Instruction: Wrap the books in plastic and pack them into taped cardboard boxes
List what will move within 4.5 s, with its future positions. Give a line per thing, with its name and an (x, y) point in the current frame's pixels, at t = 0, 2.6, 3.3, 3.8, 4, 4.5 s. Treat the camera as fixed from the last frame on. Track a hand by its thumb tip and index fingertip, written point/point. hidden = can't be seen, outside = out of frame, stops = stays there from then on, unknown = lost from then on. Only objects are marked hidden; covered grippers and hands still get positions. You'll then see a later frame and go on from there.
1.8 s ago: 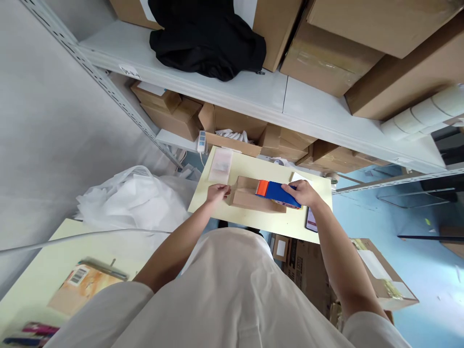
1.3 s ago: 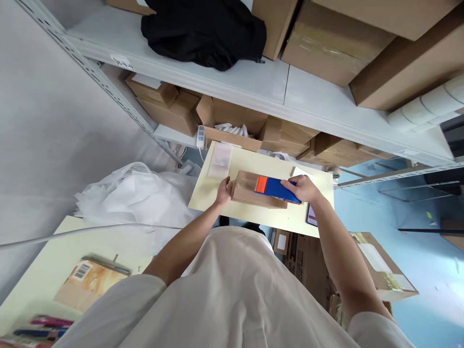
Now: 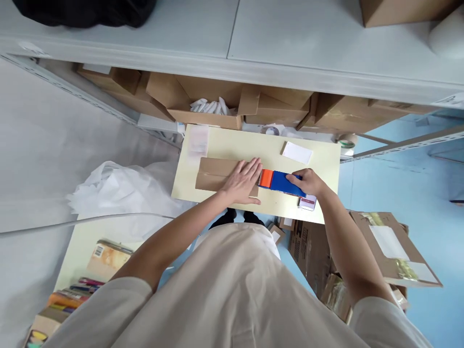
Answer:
small brown cardboard box: (228, 177) (221, 180) (221, 185) (230, 179) stops
blue and orange tape dispenser: (281, 182) (278, 193) stops
left hand: (260, 203)/(261, 165) (209, 193)/(206, 171) (205, 169)/(201, 179) (201, 169)/(201, 165) (201, 174)/(206, 165) (210, 179)/(216, 167)
right hand: (286, 176)/(297, 186) (251, 190)/(260, 178) (263, 181)/(263, 188) unknown

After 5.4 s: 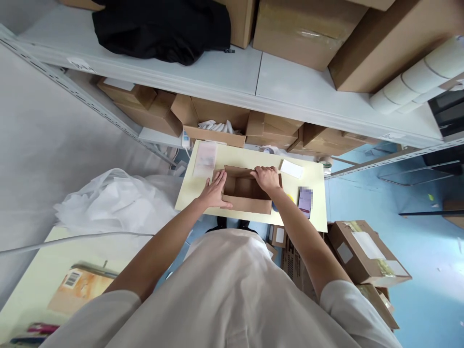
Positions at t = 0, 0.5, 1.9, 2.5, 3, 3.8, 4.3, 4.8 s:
book wrapped in white plastic: (205, 159) (205, 159) (205, 159) (208, 156) (195, 149) (249, 188) (241, 185) (241, 185)
left hand: (232, 205)/(228, 172) (233, 203)/(226, 170) (205, 176)/(200, 166) (205, 166)/(202, 161) (183, 162)/(183, 153) (237, 185)/(244, 180) (214, 176)/(205, 166) (219, 211)/(227, 184)
right hand: (254, 171)/(257, 168) (247, 163)/(254, 164) (251, 196)/(271, 179) (251, 198)/(271, 178) (248, 198)/(271, 183) (254, 200)/(277, 184) (268, 194)/(282, 185) (262, 208)/(258, 189)

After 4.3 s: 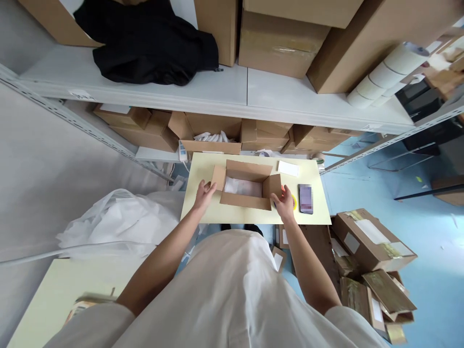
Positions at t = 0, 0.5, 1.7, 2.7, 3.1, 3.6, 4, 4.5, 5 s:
small brown cardboard box: (245, 186) (245, 189) (240, 186) (241, 190) (242, 191) (239, 191) stops
blue and orange tape dispenser: (292, 201) (292, 201) (292, 201) (267, 188) (254, 181) (252, 183) (256, 187) stops
left hand: (217, 183)/(206, 175) (226, 217)/(230, 190) (223, 189)/(214, 177) (233, 202)/(234, 185) (234, 202)/(234, 186) (236, 179)/(237, 183) (217, 182)/(214, 185) (217, 188)/(217, 187) (221, 190)/(214, 182)
right hand: (271, 194)/(281, 183) (267, 208)/(260, 190) (256, 192)/(248, 176) unknown

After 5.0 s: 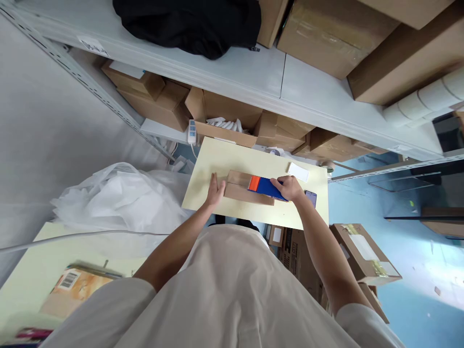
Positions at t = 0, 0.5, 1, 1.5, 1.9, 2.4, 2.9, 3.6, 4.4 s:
small brown cardboard box: (249, 189) (253, 187) (253, 185) (242, 182) (239, 182) (245, 180) (240, 181) (247, 187) (243, 183)
blue and orange tape dispenser: (268, 188) (273, 187) (291, 190) (285, 185) (277, 187) (290, 193) stops
left hand: (231, 183)/(223, 172) (244, 200)/(238, 170) (257, 203)/(250, 173) (271, 205)/(264, 176) (266, 206)/(267, 188) (268, 193)/(262, 171) (225, 181)/(220, 176) (233, 180)/(230, 176) (256, 178)/(254, 168)
right hand: (271, 177)/(280, 190) (277, 180)/(284, 190) (292, 184)/(298, 193) (289, 181)/(295, 189) (276, 182)/(282, 187) (286, 199)/(287, 197) (261, 203)/(269, 181) (266, 187)/(263, 186) (282, 199)/(287, 197)

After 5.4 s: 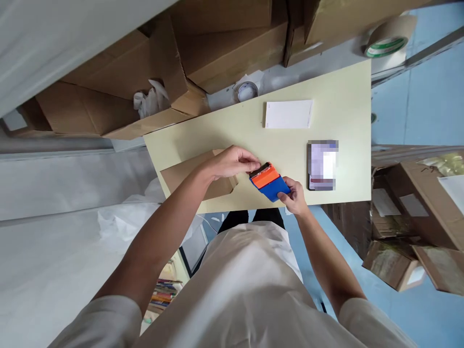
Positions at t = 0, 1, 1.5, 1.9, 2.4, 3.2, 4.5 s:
small brown cardboard box: (199, 178) (199, 178) (198, 178) (194, 179) (189, 180) (202, 167) (201, 166)
blue and orange tape dispenser: (270, 183) (263, 183) (250, 211) (241, 210) (236, 212) (237, 163) (246, 159)
right hand: (275, 193)/(274, 189) (274, 186)/(275, 196) (258, 204)/(248, 208) (249, 202)/(240, 203) (246, 202)/(237, 198) (246, 147)/(243, 150) (250, 170)/(248, 148)

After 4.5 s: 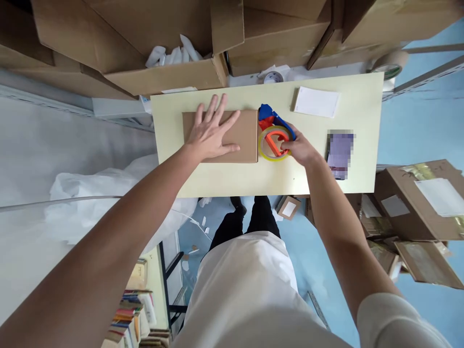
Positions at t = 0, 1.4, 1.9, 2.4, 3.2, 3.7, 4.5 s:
small brown cardboard box: (220, 136) (216, 125) (219, 137) (199, 123) (201, 125) (201, 135) (200, 141)
blue and orange tape dispenser: (275, 132) (262, 119) (258, 190) (252, 189) (239, 188) (289, 135) hidden
left hand: (236, 144)/(232, 107) (236, 139)/(226, 97) (236, 135)/(221, 95) (236, 126)/(225, 93) (237, 123)/(228, 94) (194, 144)/(170, 126) (193, 151)/(176, 138)
right hand: (278, 143)/(277, 123) (266, 129)/(260, 108) (261, 207)/(268, 180) unknown

